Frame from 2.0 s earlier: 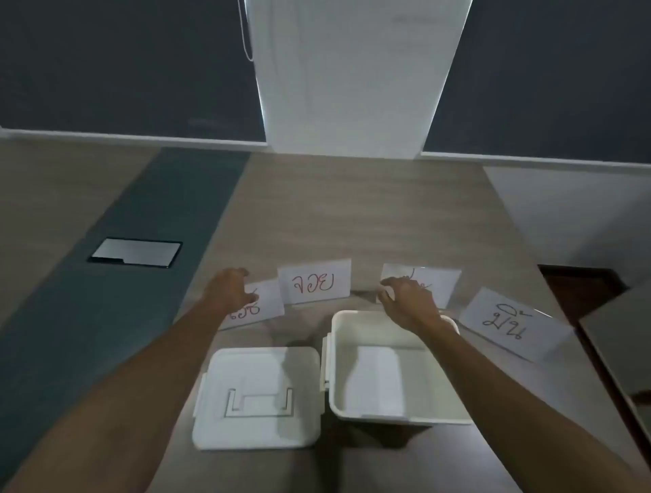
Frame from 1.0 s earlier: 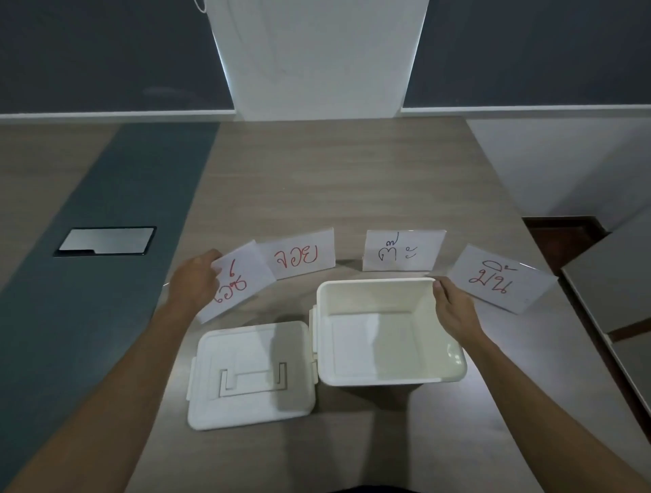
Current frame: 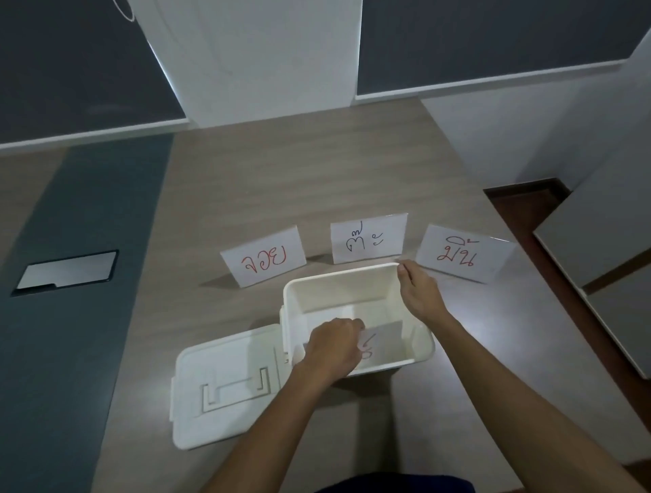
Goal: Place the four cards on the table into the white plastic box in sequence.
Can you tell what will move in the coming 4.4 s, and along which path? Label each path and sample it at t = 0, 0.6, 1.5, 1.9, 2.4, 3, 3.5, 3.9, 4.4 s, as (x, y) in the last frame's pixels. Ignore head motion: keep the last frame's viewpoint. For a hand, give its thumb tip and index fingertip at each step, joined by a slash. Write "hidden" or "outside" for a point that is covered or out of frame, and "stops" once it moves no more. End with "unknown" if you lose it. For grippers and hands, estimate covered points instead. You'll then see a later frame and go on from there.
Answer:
white name card with red Thai writing (จอย): (264, 257) (264, 257) (265, 259) (271, 253) (338, 257) (374, 350) (379, 358) (376, 360) (365, 361)
left hand: (357, 344)/(360, 328) (374, 353)/(370, 358) (260, 248)/(251, 234) (259, 238)/(260, 239) (313, 244)/(317, 239) (360, 336)/(364, 332) (371, 343)/(365, 343) (363, 337)/(359, 337) (299, 308)/(287, 285)
right hand: (403, 268)/(396, 275) (403, 268)/(394, 274) (399, 269)/(389, 270) (403, 268)/(395, 276) (401, 268)/(393, 274) (402, 268)/(395, 271) (403, 268)/(394, 271) (403, 269)/(395, 274) (396, 252)/(393, 250)

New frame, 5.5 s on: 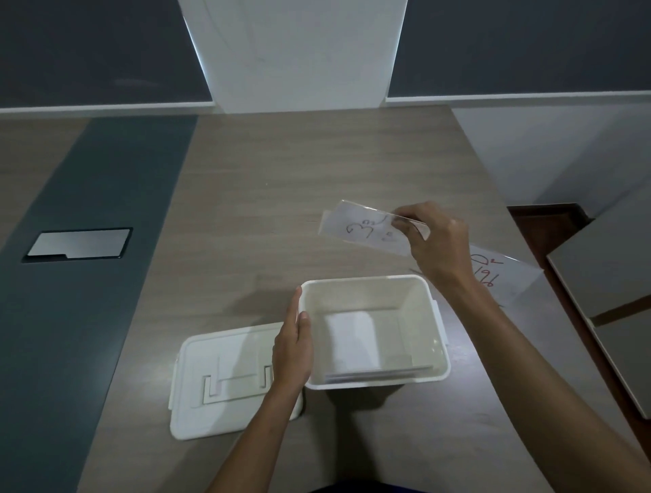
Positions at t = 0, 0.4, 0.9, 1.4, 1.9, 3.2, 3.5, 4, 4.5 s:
white name card with dark blue Thai writing (ต๊ะ): (374, 229) (362, 329) (359, 368) (370, 375) (377, 372) (377, 372) (377, 372) hidden hidden
white name card with red Thai writing (มิ้น): (493, 274) (493, 274) (493, 274) (493, 274) (493, 274) (364, 263) (359, 315) (366, 361) (359, 372)
right hand: (398, 218)/(398, 214) (378, 312)/(373, 305) (370, 357)/(365, 357) (379, 371)/(376, 370) (435, 258)/(443, 236) (387, 250)/(382, 240) (371, 302)/(363, 293) (358, 343)/(349, 339) (348, 364)/(345, 363)

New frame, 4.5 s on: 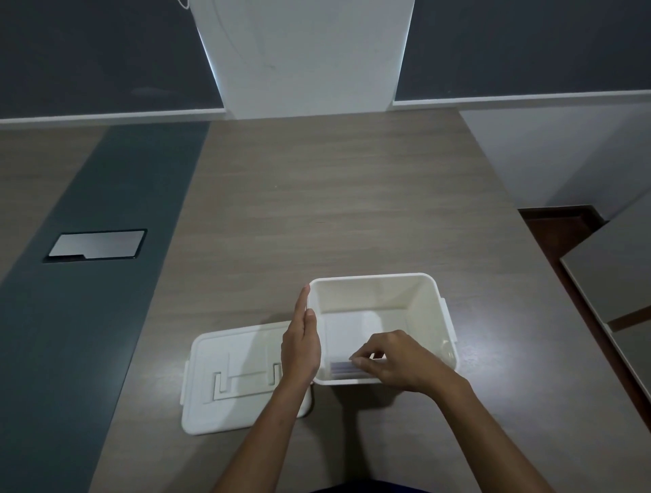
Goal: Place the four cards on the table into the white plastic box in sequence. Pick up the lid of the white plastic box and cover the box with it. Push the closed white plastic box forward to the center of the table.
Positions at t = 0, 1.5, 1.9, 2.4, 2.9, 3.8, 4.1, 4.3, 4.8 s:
white name card with red Thai writing (มิ้น): (366, 368) (380, 363) (380, 363) (380, 363) hidden hidden hidden hidden hidden
white plastic box: (381, 327) (373, 328) (374, 329) (381, 357) (375, 378) stops
white plastic lid with handle: (245, 376) (243, 378) (210, 347) (318, 298) (377, 328) stops
left hand: (307, 309)/(309, 284) (230, 386)/(178, 404) (193, 360)/(158, 394) (288, 305)/(240, 316) (354, 330)/(300, 327) (319, 318)/(311, 336) (326, 323)/(319, 332) (323, 321)/(316, 331) (313, 317)/(304, 308)
right hand: (356, 359)/(352, 358) (408, 308)/(425, 282) (408, 307)/(425, 283) (441, 285)/(431, 274) (443, 312)/(450, 289) (441, 314)/(442, 302) (441, 314)/(449, 301) (442, 315)/(453, 300) (444, 315)/(446, 295)

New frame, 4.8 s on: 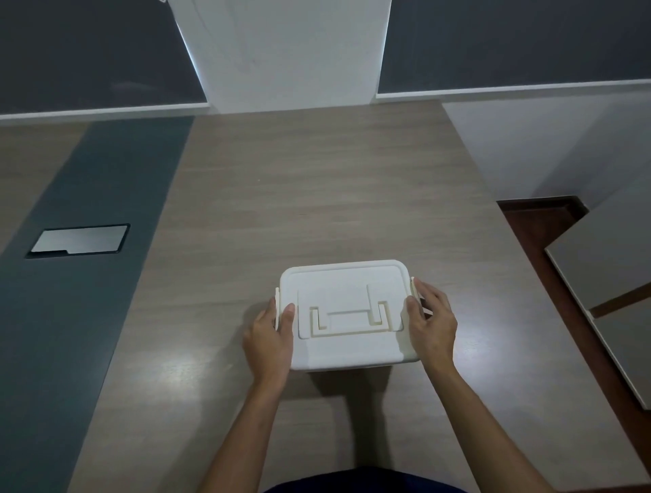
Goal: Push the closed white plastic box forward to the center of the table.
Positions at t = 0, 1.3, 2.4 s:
white plastic box: (350, 366) (332, 286) (333, 276)
white plastic lid with handle: (349, 314) (331, 241) (331, 232)
left hand: (287, 303)/(279, 296) (278, 233)/(275, 232) (315, 381)/(285, 353)
right hand: (412, 299)/(415, 280) (385, 229)/(388, 218) (359, 370)/(379, 338)

